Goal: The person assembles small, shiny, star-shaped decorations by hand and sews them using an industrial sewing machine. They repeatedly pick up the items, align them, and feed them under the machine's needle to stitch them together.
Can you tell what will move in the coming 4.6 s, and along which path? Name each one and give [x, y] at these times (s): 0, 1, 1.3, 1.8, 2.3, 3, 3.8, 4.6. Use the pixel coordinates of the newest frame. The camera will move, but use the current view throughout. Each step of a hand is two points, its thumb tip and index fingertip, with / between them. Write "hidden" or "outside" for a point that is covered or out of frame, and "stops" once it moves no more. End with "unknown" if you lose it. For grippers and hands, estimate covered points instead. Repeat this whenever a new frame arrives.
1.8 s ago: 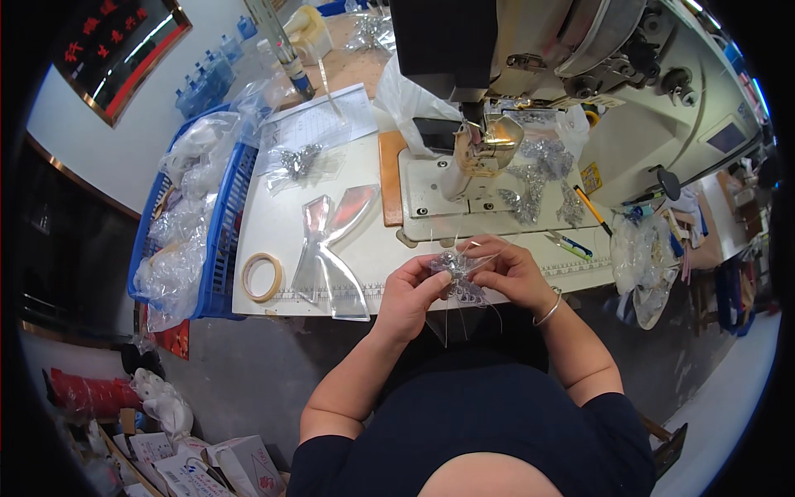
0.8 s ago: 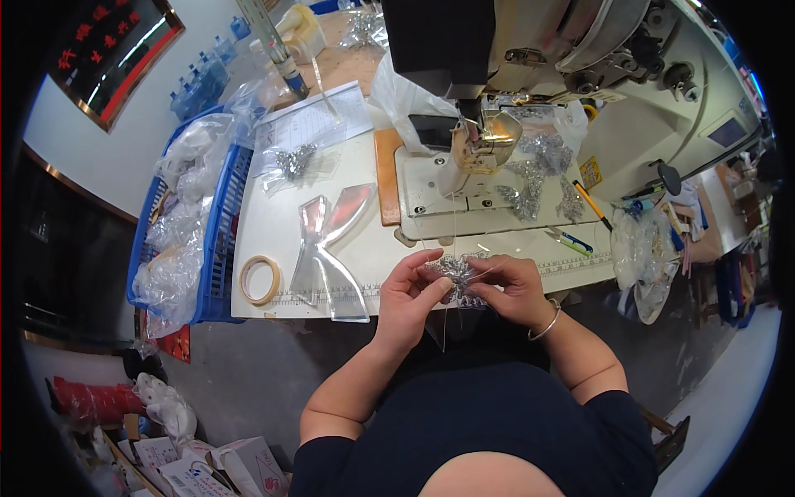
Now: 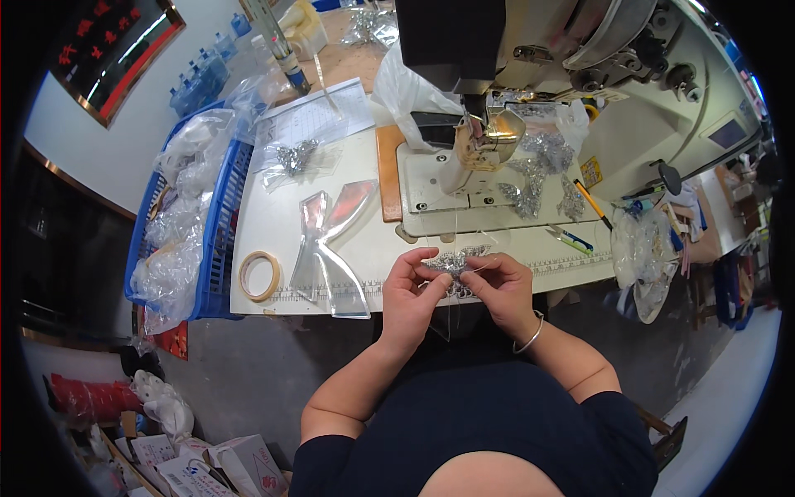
left hand: [447, 278]/[437, 252] [447, 267]/[437, 249] [455, 268]/[444, 249] [456, 271]/[449, 250] [450, 280]/[453, 262] [451, 267]/[453, 260] [449, 272]/[448, 269] [452, 281]/[451, 277]
right hand: [465, 280]/[467, 265] [468, 275]/[486, 230] [465, 278]/[472, 243] [467, 273]/[474, 250] [469, 271]/[477, 246] [464, 262]/[470, 237] [473, 264]/[476, 235] [463, 276]/[466, 263]

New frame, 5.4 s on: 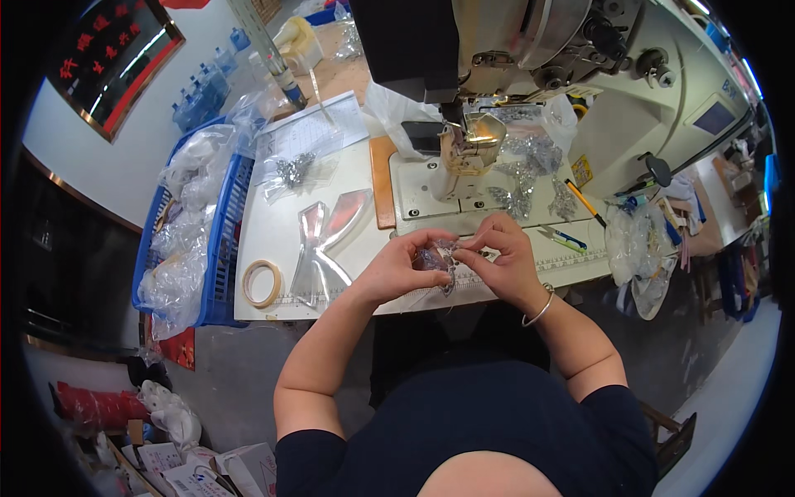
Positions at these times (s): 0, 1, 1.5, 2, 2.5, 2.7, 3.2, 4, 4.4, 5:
silver rhinestone butterfly on clear plastic strap: [441, 261] [457, 230] [458, 165] [459, 153] [451, 148] [453, 151] [452, 151] [449, 249] [447, 260] [437, 270]
green and blue thread snips: [564, 239] [564, 239] [564, 239] [564, 239] [564, 239] [564, 239] [564, 239] [564, 239] [540, 239] [469, 256]
left hand: [450, 279]/[454, 242] [463, 246]/[466, 217] [454, 158]/[451, 158] [450, 141]/[454, 137] [435, 134]/[444, 112] [435, 138]/[440, 118] [436, 132]/[441, 114] [436, 269]/[439, 236] [441, 281]/[438, 249] [432, 287]/[432, 255]
right hand: [461, 258]/[470, 252] [475, 226]/[480, 228] [479, 158]/[481, 164] [481, 139]/[490, 148] [477, 137]/[479, 137] [478, 133]/[486, 132] [477, 135]/[480, 136] [562, 258]/[566, 239] [538, 238]/[534, 222] [468, 261]/[469, 243]

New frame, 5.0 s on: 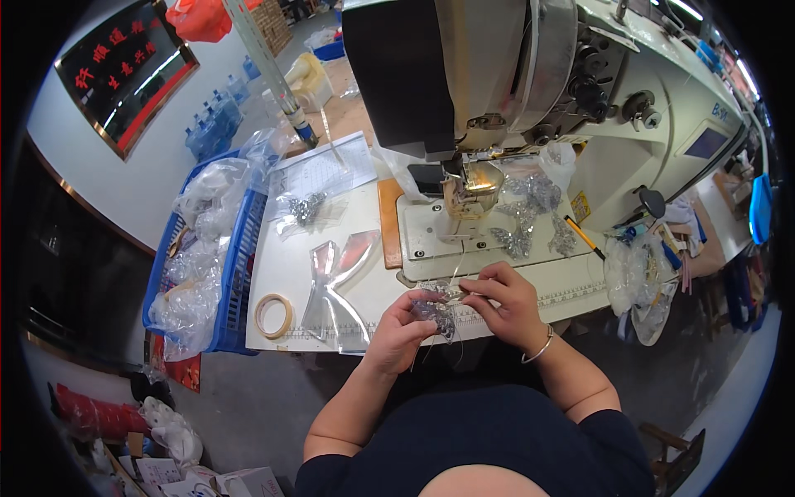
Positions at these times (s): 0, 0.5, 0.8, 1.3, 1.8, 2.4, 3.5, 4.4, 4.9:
silver rhinestone butterfly on clear plastic strap: [440, 308] [439, 310] [441, 309] [439, 313] [442, 321] [457, 292] [437, 295] [432, 302] [440, 308]
green and blue thread snips: [470, 296] [466, 299] [471, 290] [474, 288] [471, 303] [494, 306] [462, 295] [522, 278] [529, 285]
left hand: [434, 325]/[435, 295] [433, 326]/[437, 297] [433, 326]/[437, 297] [428, 327]/[435, 300] [426, 335]/[440, 311] [437, 322]/[457, 305] [447, 308]/[442, 296] [444, 320]/[432, 293] [452, 323]/[439, 295]
right hand: [468, 300]/[469, 283] [465, 306]/[463, 289] [467, 301]/[469, 284] [473, 301]/[474, 285] [472, 317]/[469, 302] [477, 302]/[477, 266] [471, 305]/[472, 288] [513, 283]/[520, 268] [464, 308]/[457, 296]

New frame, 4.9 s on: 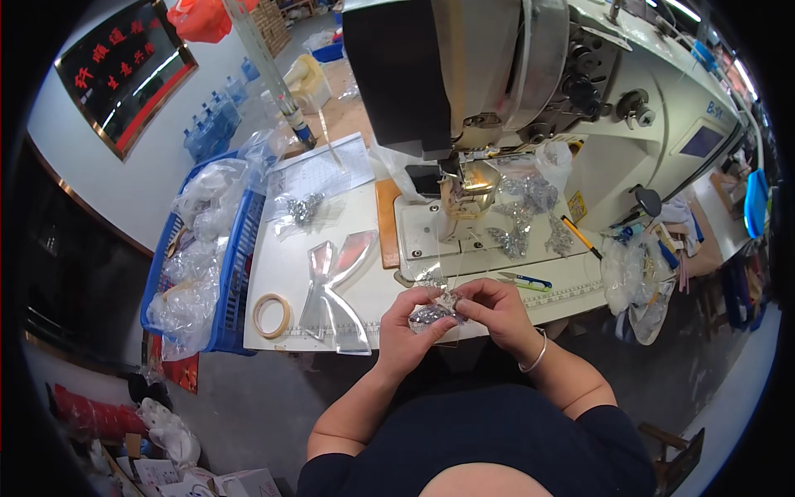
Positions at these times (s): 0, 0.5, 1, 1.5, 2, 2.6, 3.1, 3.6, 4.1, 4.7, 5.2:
silver rhinestone butterfly on clear plastic strap: [437, 307] [426, 280] [413, 286] [418, 294] [413, 301] [421, 302] [428, 301] [415, 297] [414, 276] [466, 277] [509, 258]
left hand: [450, 321]/[437, 294] [415, 321]/[423, 302] [409, 295]/[402, 270] [416, 305]/[417, 279] [403, 306]/[394, 281] [414, 309]/[408, 284] [428, 314]/[424, 289] [419, 309]/[410, 293] [411, 292]/[421, 280] [455, 298]/[460, 226] [499, 283]/[502, 257]
right hand: [461, 307]/[455, 295] [448, 294]/[447, 284] [470, 282]/[479, 255] [421, 289]/[423, 274] [460, 310]/[444, 280] [450, 301]/[446, 280] [433, 300]/[439, 296] [425, 293]/[429, 283] [445, 294]/[432, 283] [476, 278]/[478, 278] [519, 251]/[520, 252]

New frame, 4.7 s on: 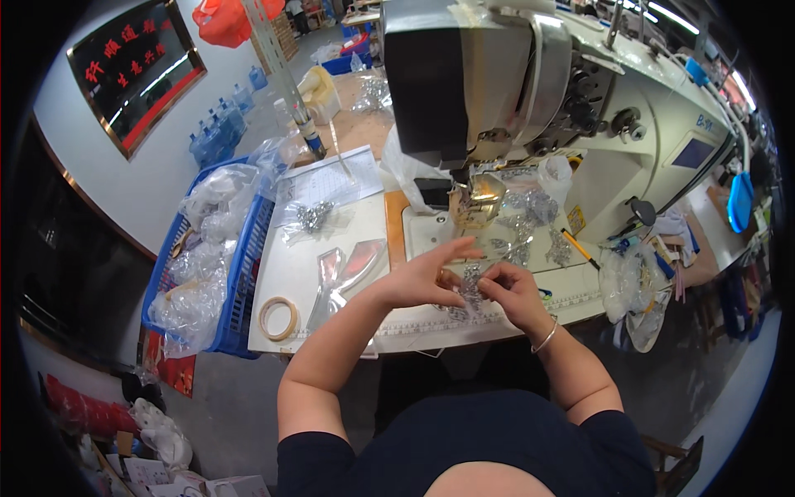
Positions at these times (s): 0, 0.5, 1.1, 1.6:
silver rhinestone butterfly on clear plastic strap: [471, 283] [511, 266] [471, 208] [467, 207]
left hand: [461, 303]/[465, 236] [502, 288]/[504, 266] [461, 195]/[461, 182] [443, 130]/[455, 121]
right hand: [480, 285]/[481, 285] [520, 259]/[522, 260] [486, 191]/[490, 197] [483, 190]/[492, 199]

